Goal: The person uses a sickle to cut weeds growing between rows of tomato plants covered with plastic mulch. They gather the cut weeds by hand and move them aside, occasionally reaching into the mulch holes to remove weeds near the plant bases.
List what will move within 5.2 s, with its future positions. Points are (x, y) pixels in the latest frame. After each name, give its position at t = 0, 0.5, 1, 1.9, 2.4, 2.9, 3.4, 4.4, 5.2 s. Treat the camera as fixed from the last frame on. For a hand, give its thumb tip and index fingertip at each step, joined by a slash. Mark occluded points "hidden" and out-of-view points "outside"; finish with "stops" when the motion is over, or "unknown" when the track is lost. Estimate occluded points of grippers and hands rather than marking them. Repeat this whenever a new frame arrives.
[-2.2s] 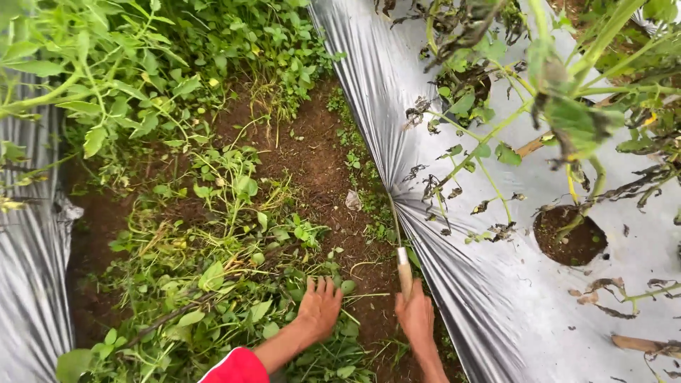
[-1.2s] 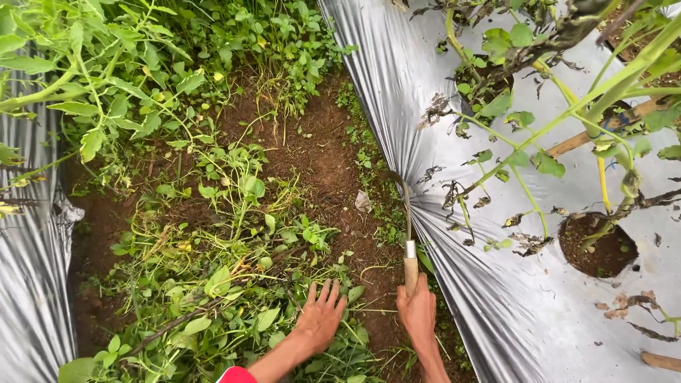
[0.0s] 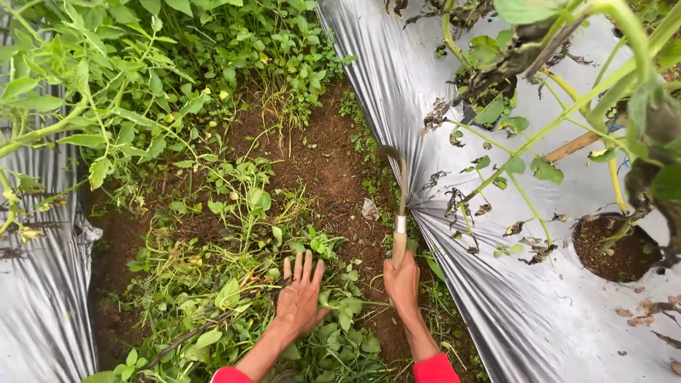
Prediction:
sickle with wooden handle: (401, 218) (395, 228) (388, 227) (382, 210) (380, 197) (370, 210) (359, 256) (304, 287) (333, 337)
bunch of cut leafy weeds: (253, 321) (253, 321) (253, 321) (253, 321) (253, 321) (253, 321) (253, 321) (253, 321) (253, 341)
left hand: (336, 312)/(324, 263) (331, 314)/(323, 267) (323, 287)/(309, 253) (308, 278)/(298, 250) (309, 279)/(298, 253) (305, 276)/(295, 252) (305, 279)/(286, 257) outside outside/(313, 373)
right hand: (388, 266)/(394, 256) (382, 275)/(386, 269) (370, 265)/(373, 262) (367, 254)/(371, 250) (367, 238)/(371, 232) (353, 254)/(355, 255) (353, 308)/(354, 307) (319, 345)/(324, 331) outside

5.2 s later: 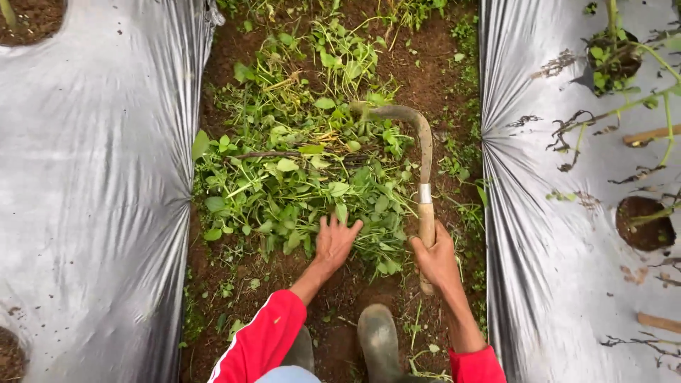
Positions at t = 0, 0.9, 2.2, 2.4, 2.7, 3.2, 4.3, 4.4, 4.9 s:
sickle with wooden handle: (425, 187) (390, 221) (375, 258) (378, 198) (384, 248) (377, 239) (363, 225) (379, 249) (387, 248)
bunch of cut leafy weeds: (303, 191) (306, 200) (297, 234) (293, 235) (296, 235) (296, 226) (294, 227) (296, 227) (301, 214)
left hand: (343, 247)/(354, 231) (330, 235)/(295, 252) (307, 237)/(262, 253) (310, 239)/(266, 253) (303, 242)/(262, 252) (296, 242)/(304, 257) (297, 244)/(261, 253) (296, 236)/(259, 241) (305, 222)/(267, 213)
right hand: (415, 240)/(419, 236) (397, 274)/(396, 261) (392, 296)/(391, 285) (390, 246)/(391, 234) (395, 286)/(398, 270) (386, 283)/(385, 274) (381, 266)/(377, 253) (390, 289)/(389, 274) (394, 290)/(391, 288)

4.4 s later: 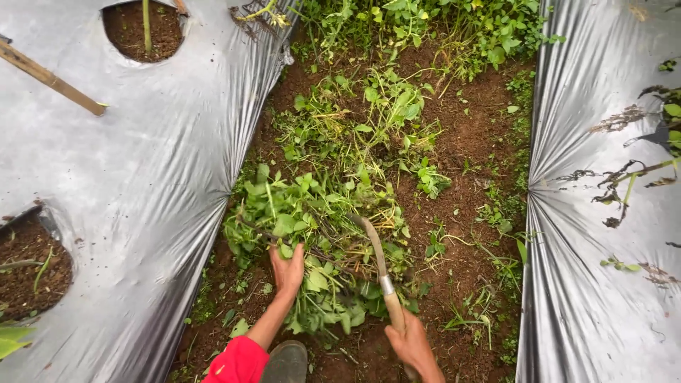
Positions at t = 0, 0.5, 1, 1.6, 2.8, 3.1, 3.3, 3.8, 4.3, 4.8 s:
sickle with wooden handle: (385, 280) (391, 279) (451, 237) (414, 296) (461, 252) (420, 292) (452, 251) (417, 304) (390, 304) (416, 294)
bunch of cut leafy weeds: (311, 243) (317, 231) (326, 228) (329, 223) (331, 225) (335, 218) (332, 218) (354, 220) stops
left hand: (301, 244)/(270, 244) (312, 233)/(282, 219) (324, 239)/(300, 219) (326, 233)/(302, 213) (329, 236)/(301, 220) (352, 252)/(301, 227) (347, 253)/(305, 227) (360, 266)/(334, 228) (357, 266)/(319, 247) (342, 268)/(311, 252)
right hand: (388, 325)/(391, 310) (389, 325)/(387, 322) (426, 279)/(426, 276) (401, 334)/(400, 333) (431, 290)/(431, 290) (405, 334)/(408, 325) (430, 290)/(430, 288) (407, 337)/(404, 332) (391, 303)/(383, 321) (413, 300)/(414, 303)

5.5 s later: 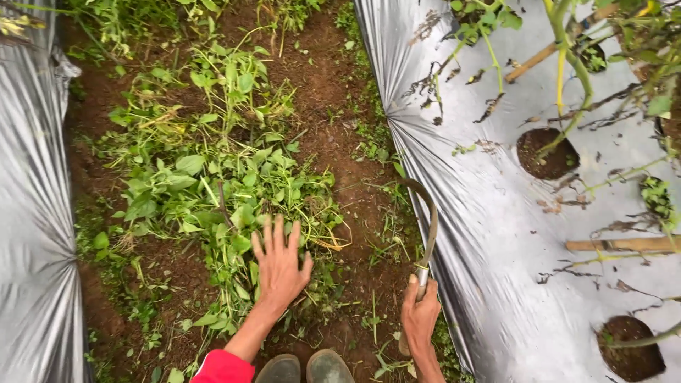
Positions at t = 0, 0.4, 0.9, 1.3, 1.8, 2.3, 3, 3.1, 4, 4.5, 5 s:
sickle with wooden handle: (425, 267) (419, 261) (420, 269) (426, 263) (416, 255) (415, 288) (436, 294) (429, 300) (406, 331) (390, 338) (333, 335)
bunch of cut leafy weeds: (229, 218) (229, 218) (229, 218) (229, 218) (229, 218) (229, 218) (229, 218) (229, 218) (229, 218) (229, 218) (244, 215)
left hand: (308, 254)/(292, 221) (316, 251)/(317, 222) (345, 282)/(344, 246) (339, 291)/(334, 255) (336, 294)/(331, 258) (336, 292)/(332, 254) (344, 292)/(335, 254) (341, 298)/(335, 259) (323, 340)/(308, 305) (311, 315)/(263, 288) (318, 295)/(242, 291)
right hand: (411, 280)/(411, 285) (410, 274)/(409, 279) (412, 279)/(412, 279) (415, 275)/(413, 276) (411, 267)/(407, 270) (411, 295)/(402, 301) (428, 310)/(429, 311) (422, 314)/(423, 313) (398, 344)/(387, 355) (382, 351)/(370, 358) (331, 346)/(326, 358)

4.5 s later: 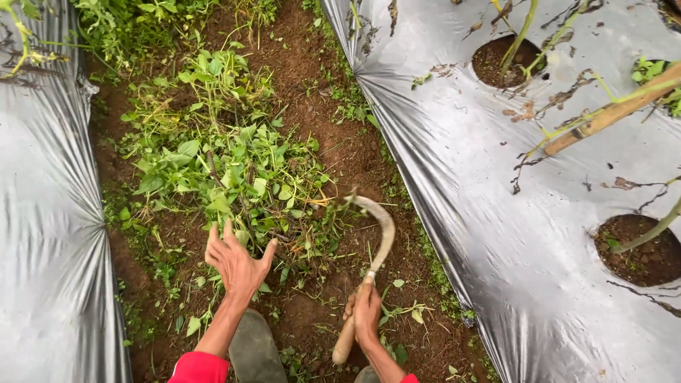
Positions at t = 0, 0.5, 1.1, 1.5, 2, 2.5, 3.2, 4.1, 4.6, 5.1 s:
sickle with wooden handle: (371, 272) (316, 274) (359, 250) (300, 251) (276, 232) (276, 204) (316, 252) (330, 248) (317, 232) (327, 218)
bunch of cut leafy weeds: (239, 191) (246, 192) (245, 196) (234, 211) (227, 224) (241, 223) (252, 227) (270, 225) (270, 233) (275, 250)
left hand: (275, 243)/(229, 222) (281, 227)/(222, 235) (275, 233)/(223, 235) (239, 254)/(190, 269) (229, 260)/(181, 273) (238, 262)/(197, 260) (236, 256)/(192, 244) (248, 255)/(214, 225) (200, 180)/(161, 163) (208, 232)/(203, 228)
right hand: (363, 285)/(353, 292) (312, 283)/(311, 295) (344, 277)/(351, 262) (306, 271)/(309, 253) (287, 245)/(285, 238) (284, 219)/(288, 212) (319, 273)/(319, 267) (326, 272)/(331, 259) (316, 254)/(325, 241) (325, 240)/(329, 235)

